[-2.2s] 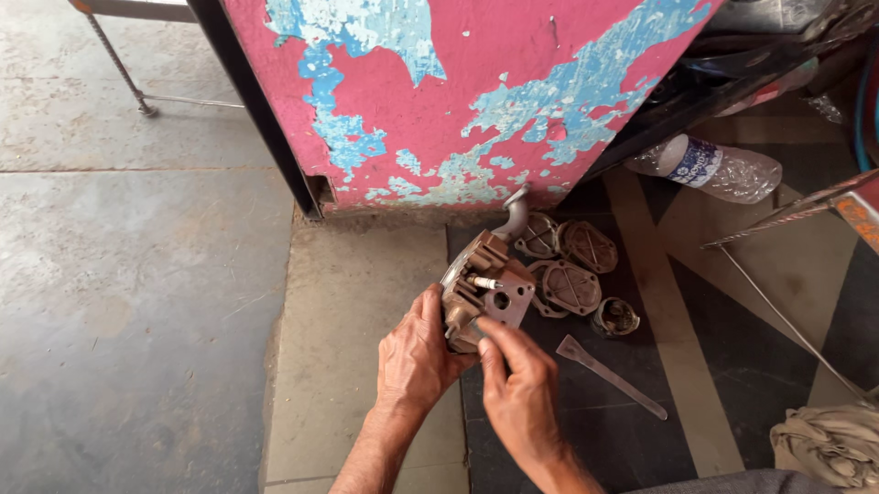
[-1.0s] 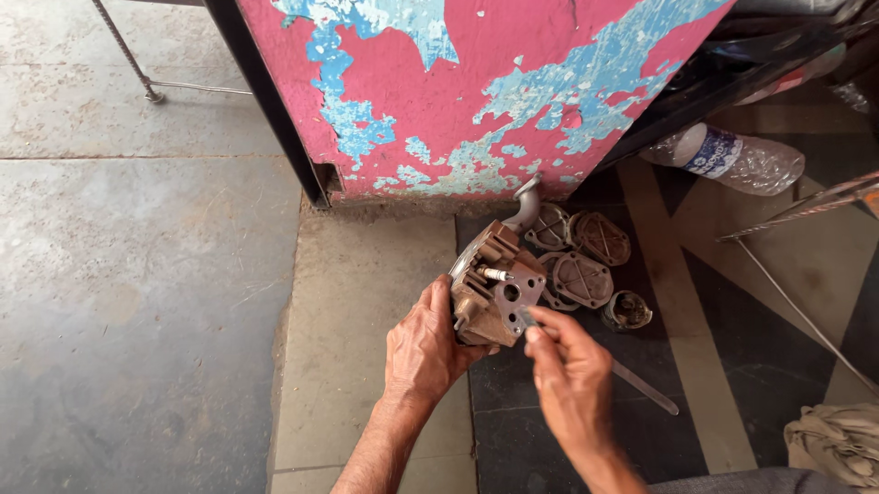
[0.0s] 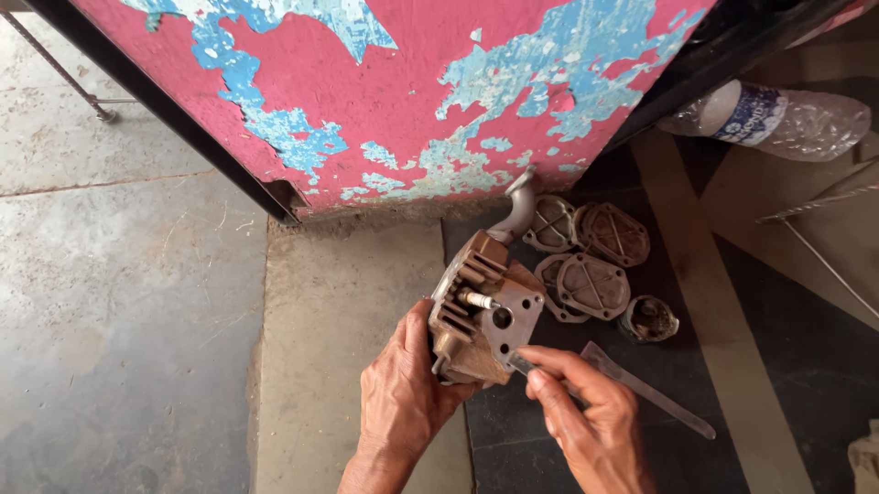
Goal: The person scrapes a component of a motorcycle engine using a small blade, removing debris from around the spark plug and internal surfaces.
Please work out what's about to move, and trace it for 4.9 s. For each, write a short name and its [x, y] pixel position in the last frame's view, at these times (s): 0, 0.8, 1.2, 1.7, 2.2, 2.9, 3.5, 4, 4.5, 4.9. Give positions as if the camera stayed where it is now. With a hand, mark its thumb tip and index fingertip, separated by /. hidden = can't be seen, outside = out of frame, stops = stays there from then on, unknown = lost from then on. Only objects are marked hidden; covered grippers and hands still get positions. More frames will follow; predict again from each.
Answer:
small metal scraper blade: [523, 365] [495, 369] [490, 360] [487, 348] [482, 345] [489, 330] [487, 339] [487, 340] [488, 339] [488, 331]
right hand: [537, 380]/[526, 356] [504, 378]/[498, 354] [497, 370]/[492, 350] [491, 359]/[486, 342] [487, 353]/[482, 337] [500, 338]/[493, 321] [496, 340]/[487, 328] [494, 343]/[487, 330] [492, 343]/[485, 331] [502, 336]/[492, 320]

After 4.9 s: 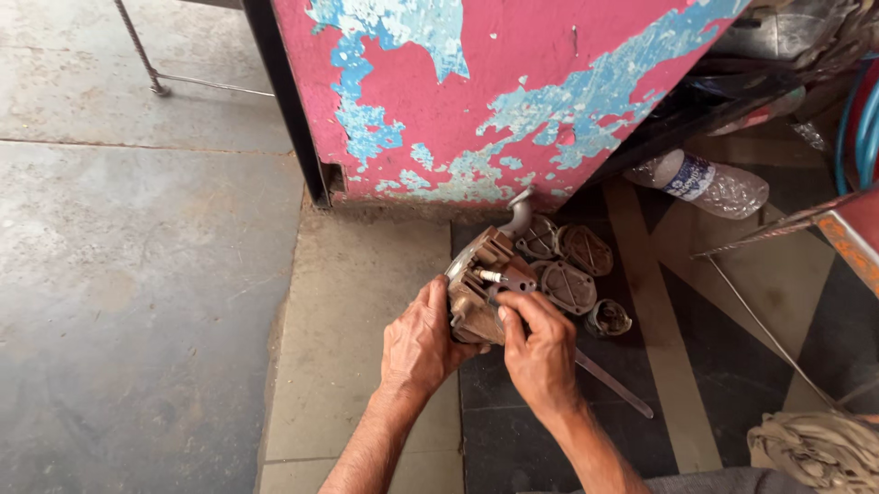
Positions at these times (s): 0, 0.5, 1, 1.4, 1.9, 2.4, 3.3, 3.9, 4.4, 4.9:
small metal scraper blade: [494, 303] [495, 307] [492, 327] [490, 321] [488, 321] [487, 316] [490, 317] [498, 344] [514, 347] [510, 347]
right hand: [505, 307]/[498, 296] [503, 313]/[497, 303] [496, 337]/[492, 323] [493, 330]/[492, 313] [491, 331]/[491, 315] [492, 325]/[491, 311] [490, 325]/[490, 310] [503, 357]/[498, 337] [517, 356]/[516, 344] [512, 353]/[511, 345]

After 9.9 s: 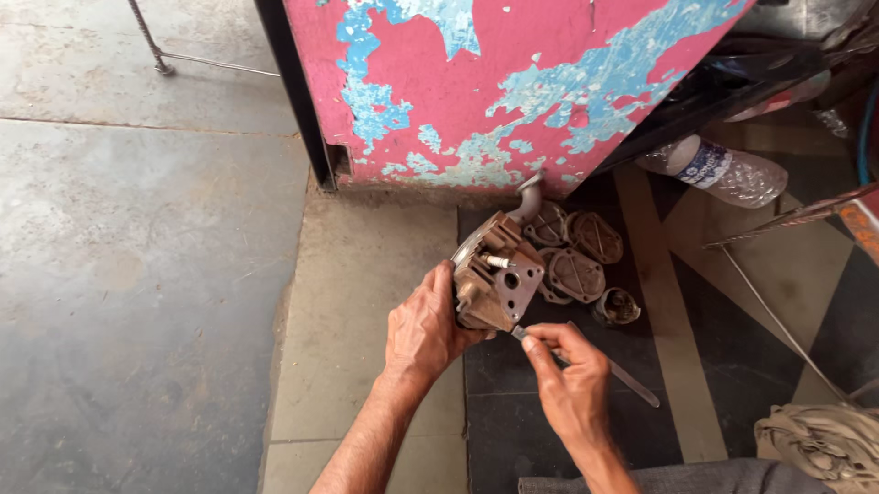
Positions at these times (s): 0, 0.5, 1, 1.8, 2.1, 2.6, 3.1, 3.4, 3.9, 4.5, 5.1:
small metal scraper blade: [522, 335] [497, 325] [495, 328] [498, 325] [496, 327] [493, 322] [482, 317] stops
right hand: [527, 341]/[525, 334] [502, 330]/[501, 320] [498, 333]/[496, 325] [502, 328]/[499, 321] [500, 331]/[498, 323] [497, 326]/[496, 319] [486, 321]/[485, 313] stops

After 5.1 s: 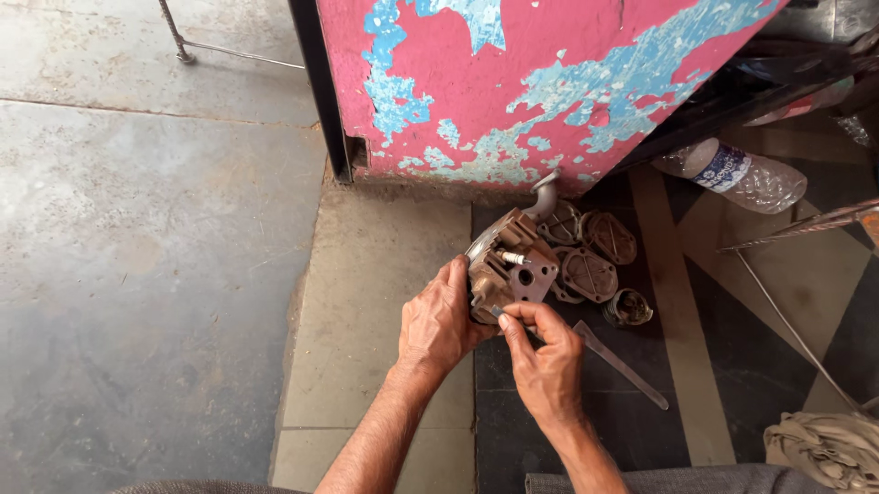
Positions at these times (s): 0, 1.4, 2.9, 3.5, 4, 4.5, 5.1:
finned engine cylinder head with spark plug: [511, 266] [511, 267] [510, 268] [509, 281] [519, 270] [494, 278] [499, 282]
small metal scraper blade: [499, 313] [496, 309] [529, 340] [553, 364] [541, 350] [539, 341] [543, 338]
left hand: [497, 332]/[464, 263] [499, 326]/[463, 263] [503, 332]/[464, 263] [504, 276]/[462, 229] [523, 277]/[513, 225] [514, 278]/[463, 217] [513, 279]/[453, 228]
right hand: [501, 317]/[502, 309] [501, 315]/[504, 309] [535, 350]/[535, 337] [567, 373]/[557, 357] [554, 359]/[544, 346] [553, 353]/[540, 335] [548, 352]/[538, 328]

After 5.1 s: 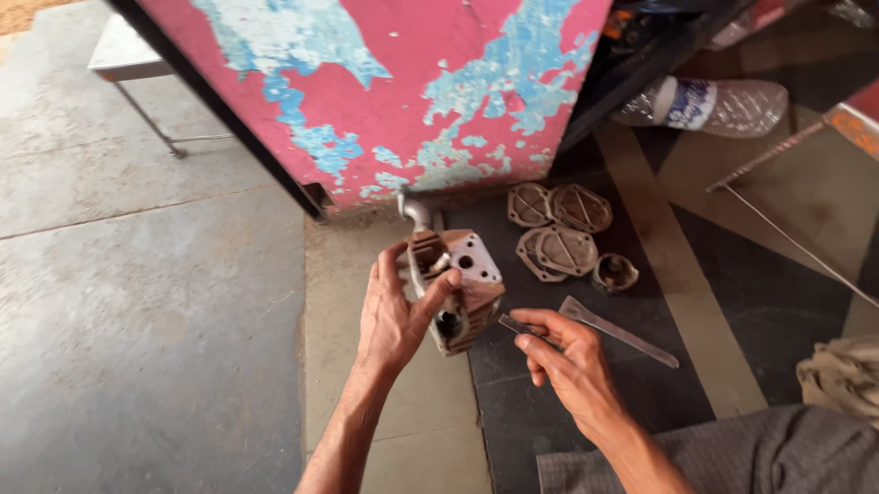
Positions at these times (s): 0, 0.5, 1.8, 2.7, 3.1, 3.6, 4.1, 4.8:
small metal scraper blade: [515, 325] [505, 318] [483, 326] [487, 331] [482, 329] [476, 332] [476, 332] [499, 325]
left hand: [458, 277]/[404, 239] [487, 371]/[399, 273] [463, 356]/[415, 284] stops
right hand: [519, 338]/[512, 317] [508, 331]/[503, 310] [493, 337]/[487, 320] [494, 344]/[490, 330] [491, 335]/[487, 327] [483, 336]/[479, 328] [486, 339]/[480, 328] [507, 332]/[503, 324]

